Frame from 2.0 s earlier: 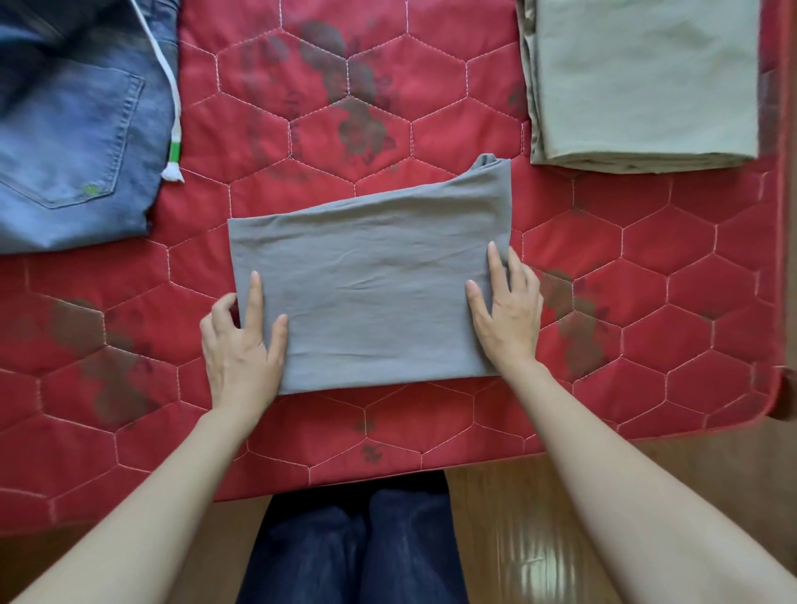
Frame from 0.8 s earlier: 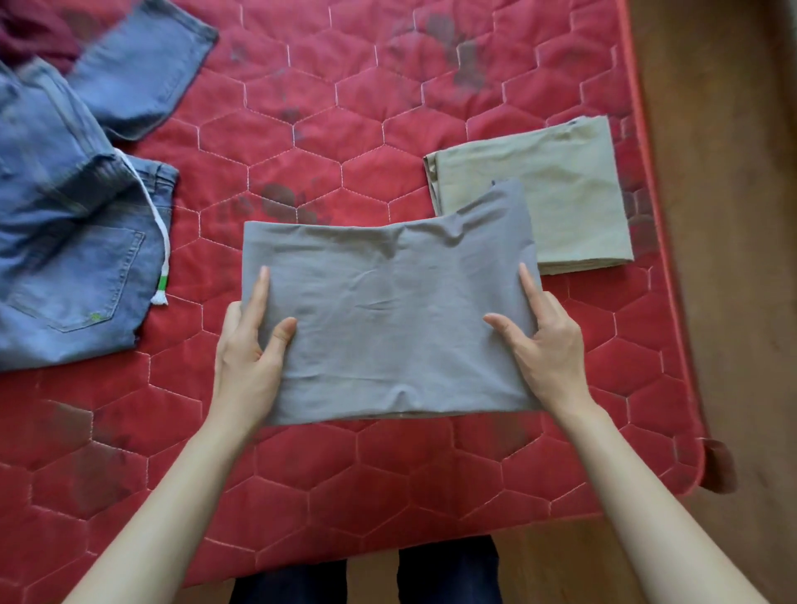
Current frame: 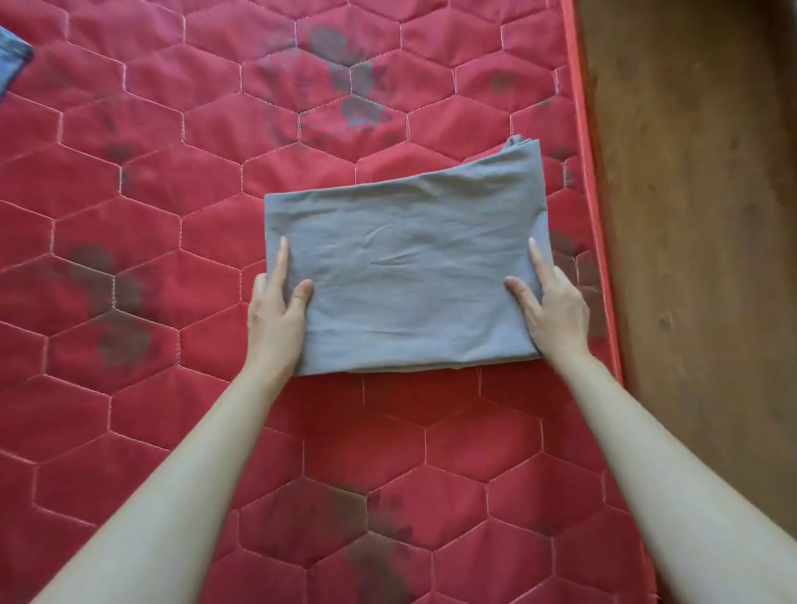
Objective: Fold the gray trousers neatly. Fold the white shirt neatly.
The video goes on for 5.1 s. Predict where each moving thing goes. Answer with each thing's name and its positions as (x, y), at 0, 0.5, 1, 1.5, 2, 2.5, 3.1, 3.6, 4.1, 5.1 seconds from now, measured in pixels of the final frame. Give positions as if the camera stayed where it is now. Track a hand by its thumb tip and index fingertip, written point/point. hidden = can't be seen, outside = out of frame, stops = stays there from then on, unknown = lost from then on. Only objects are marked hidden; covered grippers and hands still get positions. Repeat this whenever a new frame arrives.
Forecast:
folded gray trousers: (411, 271) (437, 274) (432, 263) stops
white shirt: hidden hidden hidden hidden hidden outside outside outside outside (25, 534)
left hand: (306, 280)/(278, 234) (335, 280)/(310, 233) (332, 280)/(307, 232) (388, 267)/(370, 221) (354, 274)/(346, 221) (1, 417)/(1, 371) outside outside outside outside
right hand: (508, 278)/(532, 239) (543, 282)/(562, 242) (543, 270)/(567, 233) (490, 264)/(511, 220) (473, 238)/(486, 220) (184, 367)/(194, 323) outside outside outside outside/(120, 603)

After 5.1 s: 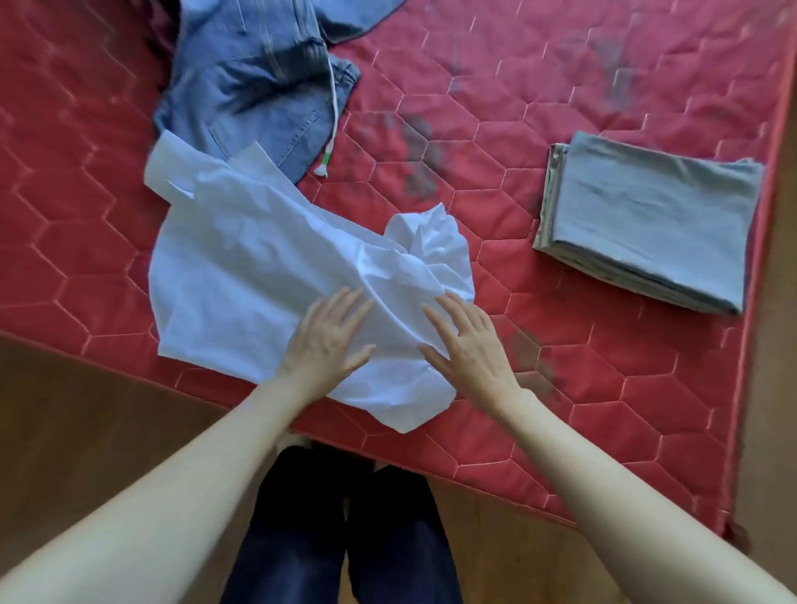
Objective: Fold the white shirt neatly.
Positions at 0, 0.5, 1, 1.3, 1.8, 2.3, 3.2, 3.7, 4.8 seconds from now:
white shirt: (305, 280) (323, 311) (400, 45) (492, 31) (423, 205) (430, 224) (434, 234) (488, 220) hidden
left hand: (366, 348)/(364, 301) (326, 274)/(325, 271) outside (328, 103)/(345, 102) (399, 290)/(410, 238) (441, 204)/(424, 181) (453, 359)/(473, 359) (531, 342)/(536, 337) unknown
right hand: (424, 343)/(431, 307) (405, 291)/(409, 271) outside (512, 108)/(499, 99) (429, 303)/(455, 266) (486, 227)/(513, 209) (511, 408)/(509, 408) (477, 371)/(481, 371) unknown

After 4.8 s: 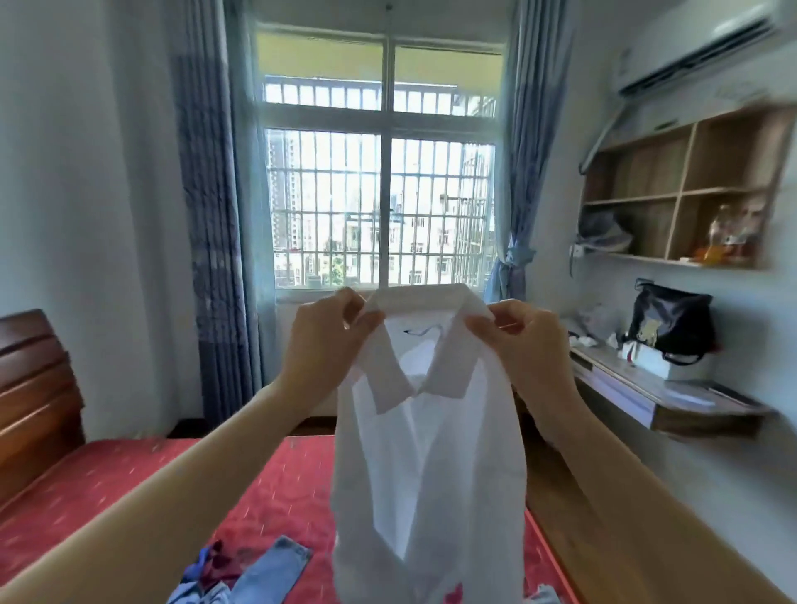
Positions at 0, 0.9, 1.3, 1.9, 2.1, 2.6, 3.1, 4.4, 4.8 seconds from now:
white shirt: (430, 455) outside outside outside outside (399, 598) (422, 585) outside outside
left hand: (378, 309)/(365, 318) (367, 417)/(367, 423) (321, 436)/(309, 423) outside/(311, 603) outside (260, 597)/outside outside/(372, 594) outside outside
right hand: (470, 313)/(471, 317) (378, 415)/(389, 345) (331, 428)/(341, 412) (408, 418)/(409, 402) (430, 413)/(431, 400) (463, 410)/(468, 400) (442, 407)/(445, 399) (470, 451)/(471, 437) (468, 393)/(466, 381)

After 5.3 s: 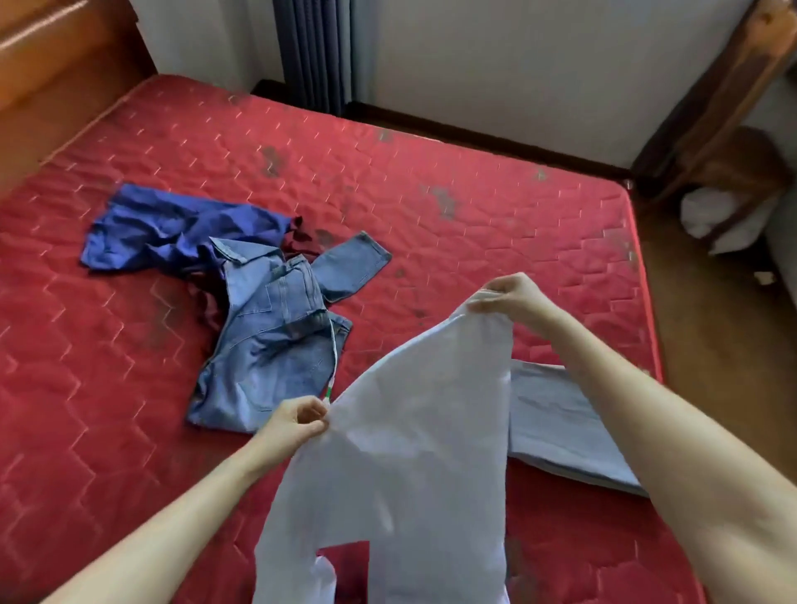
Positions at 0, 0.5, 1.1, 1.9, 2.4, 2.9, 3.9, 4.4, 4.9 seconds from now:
white shirt: (423, 467) (406, 408) (406, 428) (413, 471) (419, 485) (416, 488) (420, 501) (417, 502) (413, 481)
left hand: (315, 435)/(326, 428) (335, 365)/(341, 362) (331, 363)/(338, 359) (385, 513)/(375, 482) outside/(360, 584) outside outside outside outside/(415, 569)
right hand: (470, 308)/(479, 310) (424, 303)/(431, 304) (416, 351)/(423, 331) (439, 535)/(443, 507) outside/(498, 577) outside outside outside outside/(456, 576)

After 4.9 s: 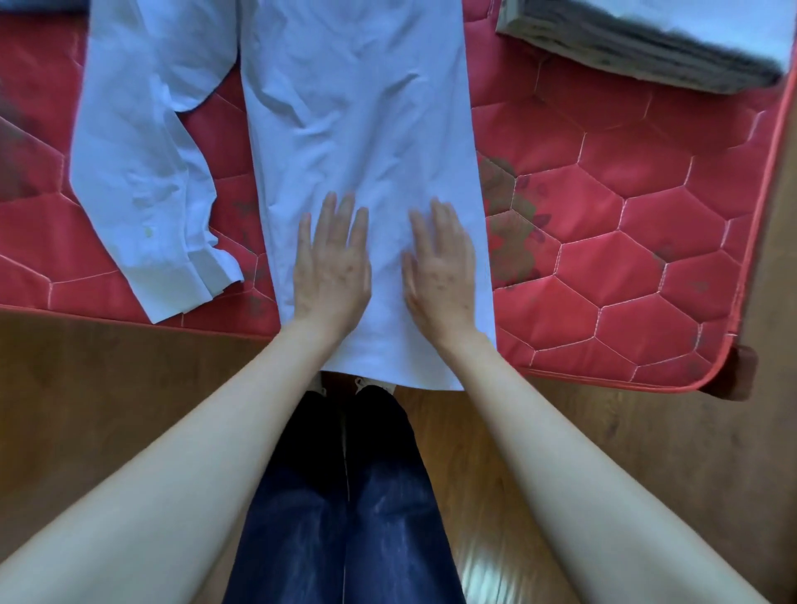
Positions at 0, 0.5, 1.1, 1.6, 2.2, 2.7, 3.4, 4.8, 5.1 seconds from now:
white shirt: (355, 125) (355, 125) (355, 125) (355, 125) (355, 125) (361, 88) (342, 70) (367, 87) (365, 67)
left hand: (356, 253)/(356, 212) (315, 212)/(288, 169) (313, 117)/(286, 64) (305, 2)/outside (140, 76)/(136, 34) (130, 90)/(142, 77) outside (255, 55)/(230, 18) (267, 29)/(253, 6)
right hand: (411, 251)/(419, 216) (456, 308)/(472, 271) (434, 216)/(449, 184) (367, 5)/outside (209, 96)/(230, 63) (160, 153)/(184, 159) outside (280, 21)/outside outside

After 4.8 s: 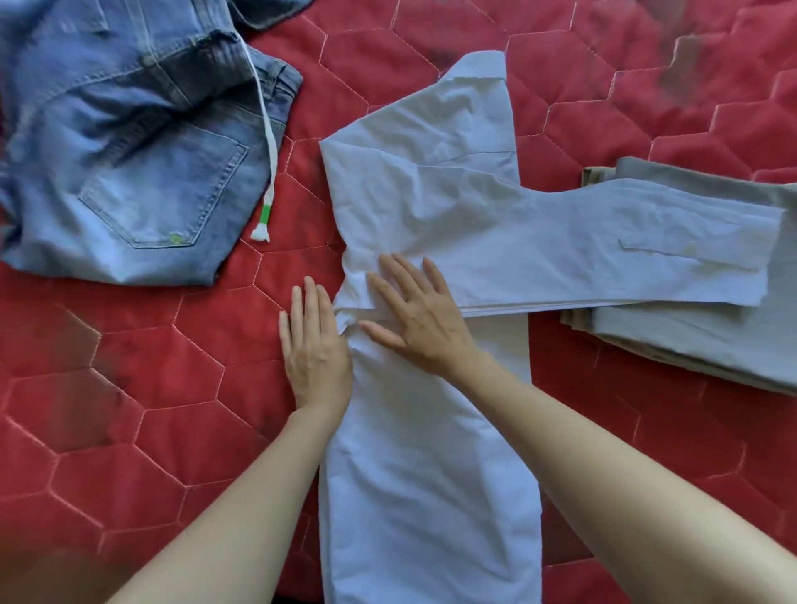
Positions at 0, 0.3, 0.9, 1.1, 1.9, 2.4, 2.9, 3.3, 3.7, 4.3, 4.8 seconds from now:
white shirt: (430, 336) (431, 327) (423, 327) (422, 326) (427, 328) (424, 320) (424, 320) (449, 301) (462, 284) (453, 287) (505, 305)
left hand: (336, 328)/(318, 291) (351, 311)/(342, 295) (342, 314)/(336, 308) (349, 308)/(350, 293) (366, 320)/(367, 301) (378, 260)/(349, 220) (397, 236)/(391, 193) (518, 220)/(528, 191) (546, 226)/(542, 202) (568, 214)/(577, 181) (524, 154)/(559, 211)
right hand: (366, 316)/(378, 274) (341, 182)/(365, 145) (316, 169)/(327, 168) (332, 164)/(339, 159) (395, 167)/(409, 143) (478, 242)/(493, 204) (468, 213)/(475, 174) (677, 226)/(684, 211) (711, 189)/(732, 198) (709, 223)/(736, 249) (668, 192)/(677, 193)

